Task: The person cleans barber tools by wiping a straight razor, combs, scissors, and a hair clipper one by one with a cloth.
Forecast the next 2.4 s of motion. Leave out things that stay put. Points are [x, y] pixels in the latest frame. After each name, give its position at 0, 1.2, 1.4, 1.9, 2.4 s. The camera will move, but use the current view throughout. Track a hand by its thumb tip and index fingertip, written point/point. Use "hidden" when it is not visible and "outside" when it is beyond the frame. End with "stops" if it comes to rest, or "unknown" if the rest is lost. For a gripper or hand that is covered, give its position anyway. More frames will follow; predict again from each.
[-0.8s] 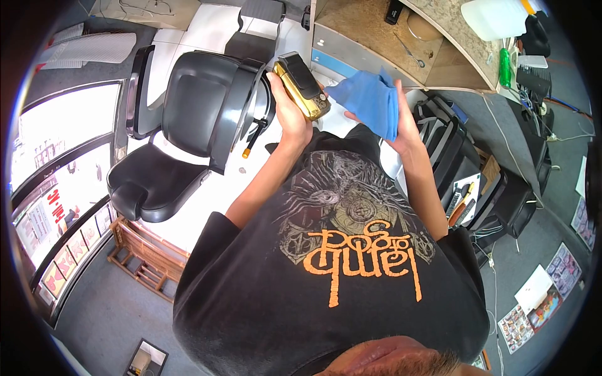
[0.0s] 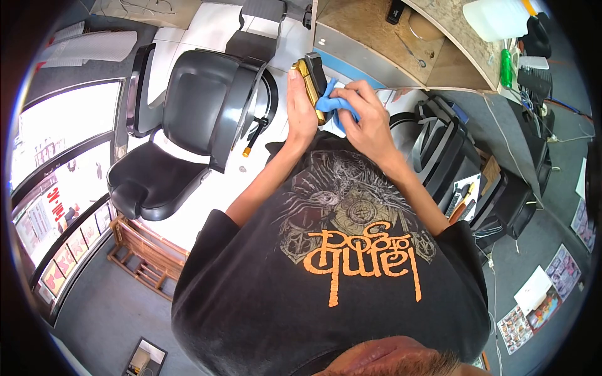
blue cloth: [336, 105] [336, 111] [342, 104] [342, 102] [363, 97]
right hand: [344, 110]/[336, 97] [341, 114]/[334, 101] [344, 110]/[338, 98] [347, 106]/[341, 95] [385, 77]/[361, 77]

